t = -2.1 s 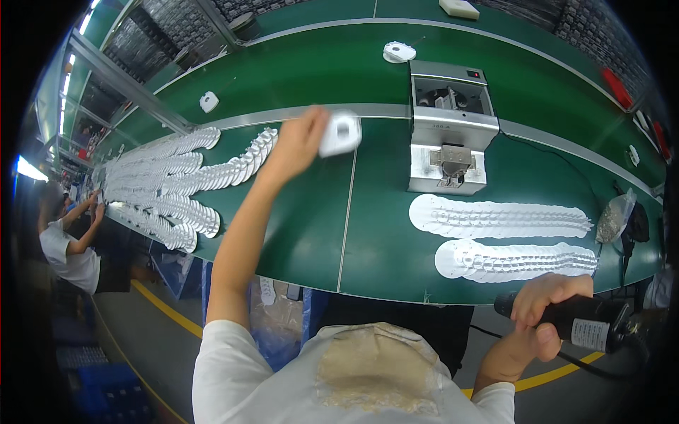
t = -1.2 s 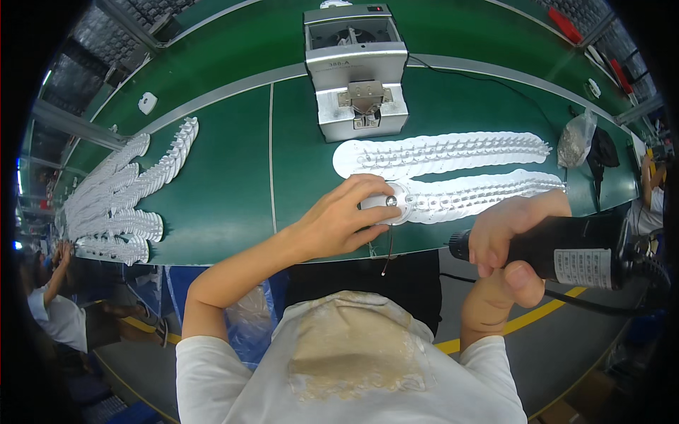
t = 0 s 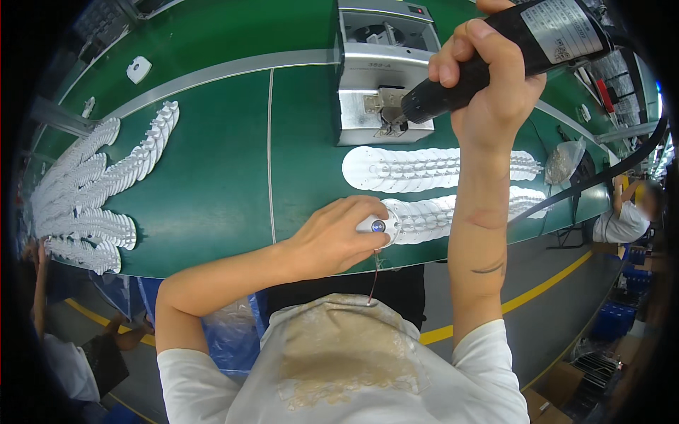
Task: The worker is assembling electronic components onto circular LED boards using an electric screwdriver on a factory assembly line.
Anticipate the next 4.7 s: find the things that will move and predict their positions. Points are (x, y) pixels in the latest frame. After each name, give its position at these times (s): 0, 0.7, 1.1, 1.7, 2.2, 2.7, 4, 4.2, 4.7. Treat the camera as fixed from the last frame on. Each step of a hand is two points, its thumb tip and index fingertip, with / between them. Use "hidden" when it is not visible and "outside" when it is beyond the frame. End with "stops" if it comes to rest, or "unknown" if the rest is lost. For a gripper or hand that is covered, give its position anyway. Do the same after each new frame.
black electric screwdriver: (504, 58) (511, 169) (485, 199) (492, 153) (464, 47) (490, 221) (540, 258) (540, 270) (546, 275)
white plastic module with wire: (375, 225) (381, 227) (381, 228) (384, 227) (385, 224) (385, 224) (273, 49) (300, 18) (300, 18)
white plastic module with wire: (138, 70) (138, 70) (138, 70) (138, 70) (138, 70) (138, 70) (138, 70) (243, 19) (222, 45)
left hand: (371, 249)/(380, 240) (375, 250)/(383, 240) (373, 250)/(379, 241) (372, 249)/(383, 240) (368, 253)/(384, 241) (364, 248)/(383, 240) (275, 62)/(259, 48) (257, 23)/(249, 4) (228, 58)/(216, 42)
right hand: (486, 31)/(475, 1) (492, 173)/(498, 109) (444, 205)/(464, 154) (476, 160)/(478, 100) (451, 25)/(445, 3) (478, 241)/(502, 173) (517, 284)/(535, 227) (514, 295)/(529, 244) (518, 292)/(533, 245)

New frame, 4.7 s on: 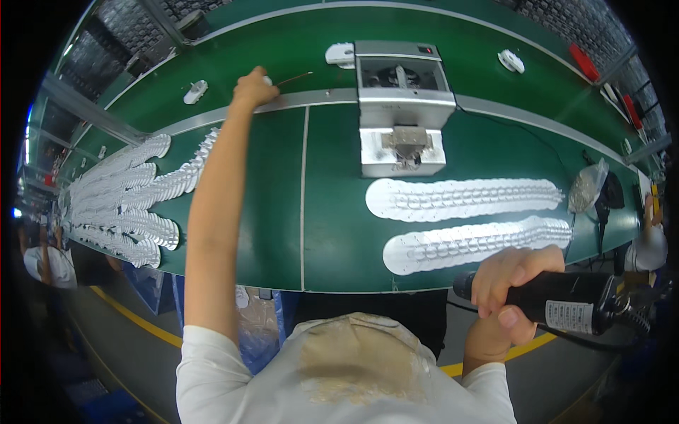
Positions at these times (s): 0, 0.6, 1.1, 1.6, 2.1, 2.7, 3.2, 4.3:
black electric screwdriver: (536, 297) (545, 297) (550, 308) (548, 314) (541, 313) (543, 312) (539, 235) (469, 204)
white plastic module with wire: (266, 82) (398, 259) (404, 259) (402, 259) (404, 256) (402, 256) (390, 251) (385, 246)
left hand: (274, 90)/(263, 74) (392, 279)/(397, 270) (396, 277)/(407, 268) (397, 276)/(405, 268) (405, 274)/(415, 261) (401, 279)/(408, 266) (388, 273)/(397, 261) (389, 269)/(400, 261)
right hand: (505, 311)/(526, 267) (501, 321)/(527, 273) (507, 329)/(536, 283) (509, 332)/(539, 289) (501, 332)/(532, 287) (507, 332)/(536, 287) (539, 247)/(554, 172) (459, 214)/(469, 149)

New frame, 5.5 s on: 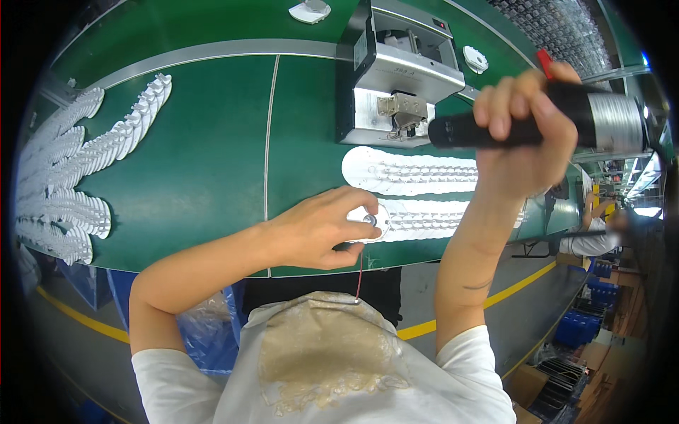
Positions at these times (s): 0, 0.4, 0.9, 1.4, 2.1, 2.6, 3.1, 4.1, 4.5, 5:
black electric screwdriver: (536, 120) (496, 72) (499, 228) (483, 252) (543, 243) (545, 278) (539, 266) (522, 274) (531, 281) (545, 285)
white plastic module with wire: (366, 220) (367, 220) (366, 220) (370, 222) (281, 5) outside stops
white plastic module with wire: (310, 11) (310, 11) hidden hidden hidden hidden (306, 5) (307, 87) stops
white plastic module with wire: (72, 82) (72, 82) (72, 82) (72, 82) (72, 82) (72, 82) (72, 82) (147, 76) (183, 78) (341, 235)
left hand: (355, 247)/(373, 237) (359, 247)/(364, 241) (356, 245)/(371, 236) (358, 250)/(373, 239) (261, 29)/(257, 14) (390, 39)/(401, 28) (301, 27)/(305, 6) (152, 46)/(144, 36) (204, 100)/(201, 74) (306, 241)/(320, 215)
right hand: (548, 108)/(551, 59) (484, 54)/(480, 26) (485, 241)/(507, 188) (446, 260)/(475, 221) (527, 261)/(540, 220) (517, 283)/(536, 260) (518, 274)/(534, 248) (511, 285)/(531, 249) (517, 293)/(540, 257) (518, 303)/(545, 263)

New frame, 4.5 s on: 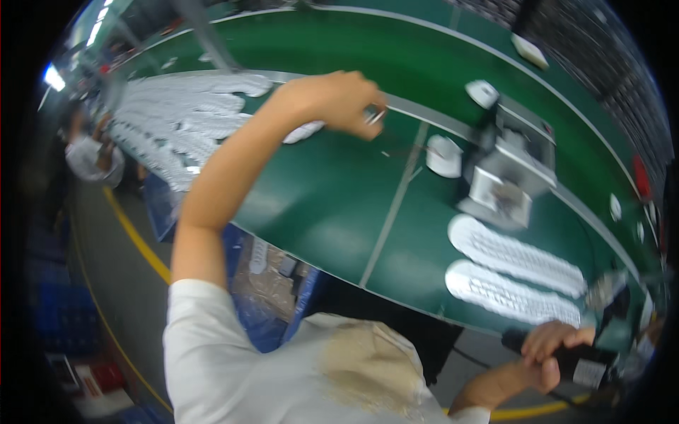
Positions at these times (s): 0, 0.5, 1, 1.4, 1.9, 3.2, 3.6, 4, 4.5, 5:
black electric screwdriver: (560, 356) (569, 358) (572, 351) (571, 350) (586, 296) (560, 281) (550, 283) (544, 278) (579, 183) (568, 257)
white plastic module with wire: (372, 114) (418, 257) (456, 279) (458, 277) (458, 277) (458, 284) (460, 286) stops
left hand: (373, 135)/(373, 115) (403, 272)/(423, 255) (442, 301)/(460, 292) (445, 299)/(463, 291) (446, 294)/(464, 293) (447, 301)/(458, 295) stops
right hand: (546, 363)/(574, 337) (544, 368)/(575, 338) (550, 356)/(578, 328) (544, 361)/(575, 333) (583, 300)/(609, 255) (549, 278)/(574, 247) (528, 277)/(554, 257) (515, 276)/(540, 250) (576, 166)/(581, 144) (564, 254)/(587, 216)

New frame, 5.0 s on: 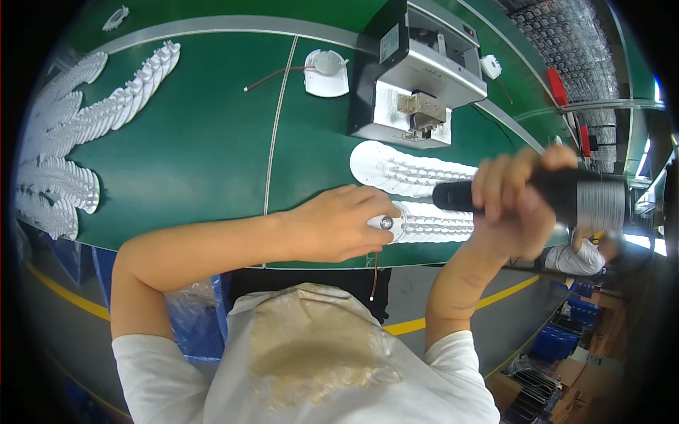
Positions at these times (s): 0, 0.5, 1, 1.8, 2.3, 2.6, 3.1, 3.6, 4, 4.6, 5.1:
black electric screwdriver: (533, 197) (502, 254) (494, 268) (529, 280) (523, 290) (531, 292) (536, 300) (540, 292) (544, 289) (563, 255) (544, 104)
white plastic module with wire: (383, 223) (383, 223) (384, 222) outside stops
white plastic module with wire: (116, 18) (116, 18) (116, 18) (116, 18) outside outside (339, 221) (400, 226) (396, 222) (396, 222) (391, 222)
left hand: (375, 250)/(384, 239) (374, 250)/(387, 237) (373, 251)/(389, 239) outside (194, 3)/outside outside (285, 226)/(307, 198) (371, 243)/(386, 234) (377, 245)/(394, 235) (381, 246)/(398, 236) (382, 248)/(396, 237)
right hand: (530, 195)/(553, 145) (483, 253)/(514, 220) (461, 266)/(491, 235) (512, 284)/(532, 254) (499, 296)/(519, 268) (510, 300)/(528, 270) (502, 306)/(527, 275) (506, 302)/(528, 269) (502, 305)/(535, 272) (554, 267)/(581, 218) (533, 79)/(546, 58)

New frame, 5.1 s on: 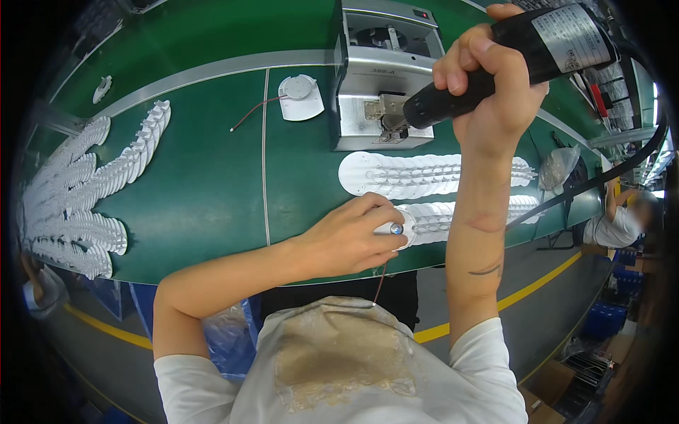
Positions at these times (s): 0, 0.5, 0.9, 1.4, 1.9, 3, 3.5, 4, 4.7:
black electric screwdriver: (509, 66) (509, 76) (497, 65) (528, 92) (568, 63) (515, 116) (517, 214) (506, 219) (567, 157)
right hand: (483, 41)/(497, 13) (490, 55)/(489, 15) (466, 60)/(467, 17) (531, 76)/(520, 19) (600, 47)/(596, 29) (487, 116)/(492, 57) (495, 213)/(514, 159) (466, 220)/(492, 174) (595, 154)/(599, 91)

